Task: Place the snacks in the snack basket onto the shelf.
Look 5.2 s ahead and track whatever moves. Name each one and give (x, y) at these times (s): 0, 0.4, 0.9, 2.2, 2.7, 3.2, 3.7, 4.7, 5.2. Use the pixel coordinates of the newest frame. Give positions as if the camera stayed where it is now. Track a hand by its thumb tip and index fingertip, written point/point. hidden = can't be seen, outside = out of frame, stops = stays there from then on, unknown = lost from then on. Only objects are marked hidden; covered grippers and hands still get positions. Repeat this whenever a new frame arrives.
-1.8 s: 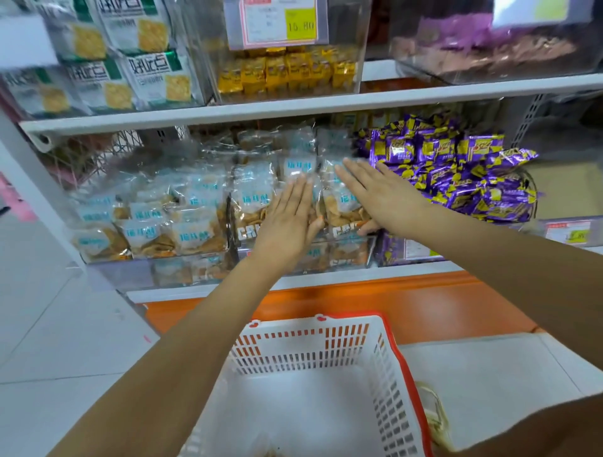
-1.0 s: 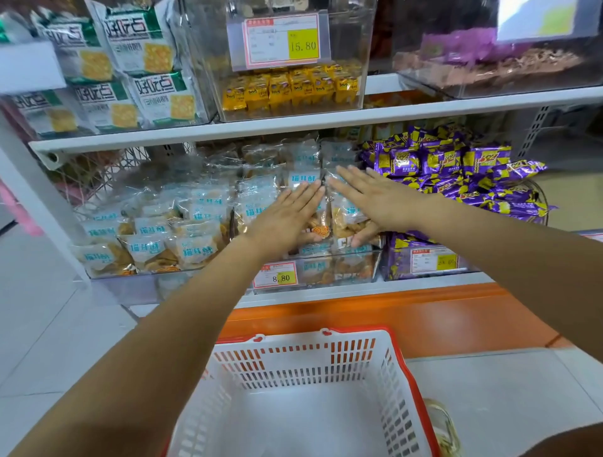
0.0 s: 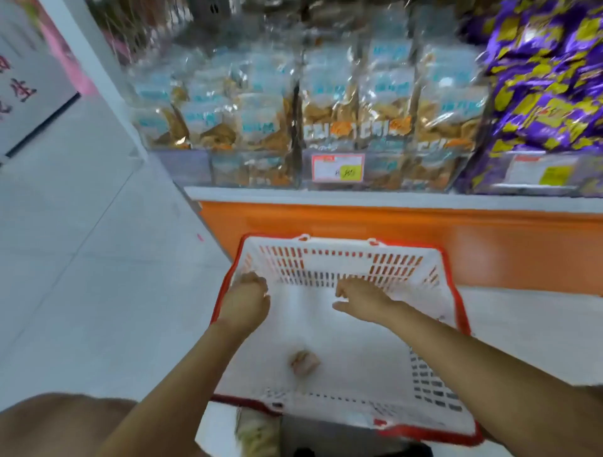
small clear snack packet with teal label: (303, 363) (300, 359) (302, 310) (394, 83) (382, 99) (387, 87) (381, 105) (385, 94) (387, 111)
left hand: (263, 299)/(262, 295) (246, 301)/(220, 268) (279, 293)/(254, 259) (346, 121)/(353, 51) (347, 119)/(345, 66) (346, 89)/(345, 83) (358, 82)/(350, 109) (359, 115)/(349, 97) (378, 129)/(368, 81)
right hand: (333, 303)/(339, 296) (317, 373)/(302, 335) (302, 316)/(298, 316) (382, 122)/(384, 60) (397, 137)/(355, 96) (391, 112)/(364, 55) (393, 134)/(361, 90) (384, 129)/(369, 97) (401, 136)/(391, 92)

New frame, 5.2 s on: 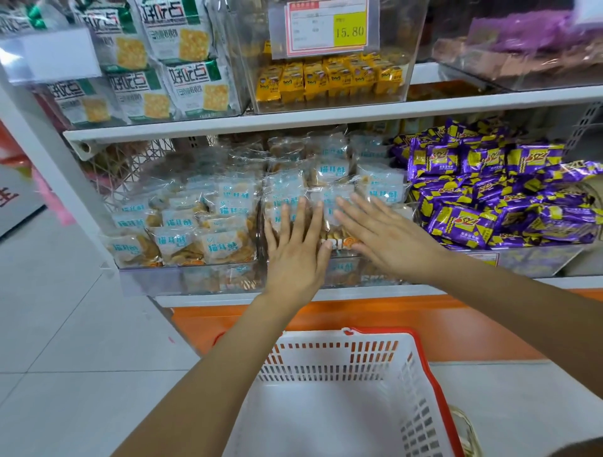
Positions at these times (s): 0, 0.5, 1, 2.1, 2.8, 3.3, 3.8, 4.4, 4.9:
left hand: (330, 239)/(317, 201) (349, 240)/(344, 199) (356, 254)/(341, 208) (296, 245)/(293, 218) (297, 293)/(289, 252) (290, 276)/(287, 260) (301, 241)/(291, 221) (353, 238)/(337, 168) (366, 199)/(340, 168)
right hand: (352, 241)/(338, 206) (348, 262)/(368, 211) (351, 284)/(354, 235) (351, 245)/(308, 217) (346, 280)/(324, 247) (395, 263)/(405, 251) (391, 228)/(401, 176) (395, 249)/(368, 186) (360, 191)/(368, 161)

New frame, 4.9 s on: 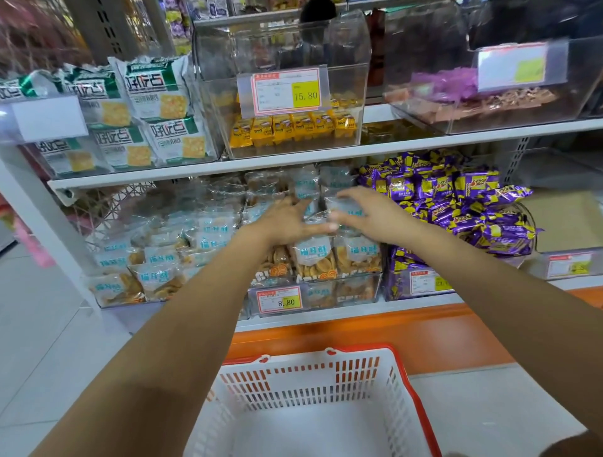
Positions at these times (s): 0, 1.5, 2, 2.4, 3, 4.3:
left hand: (335, 227)/(311, 198) (318, 284)/(317, 206) (338, 289)/(319, 214) (305, 213)/(280, 194) (300, 192)/(280, 196) (291, 201)/(270, 182)
right hand: (329, 220)/(335, 193) (367, 267)/(339, 204) (359, 272)/(343, 211) (329, 210)/(343, 187) (326, 220)/(336, 206) (300, 240)/(308, 199)

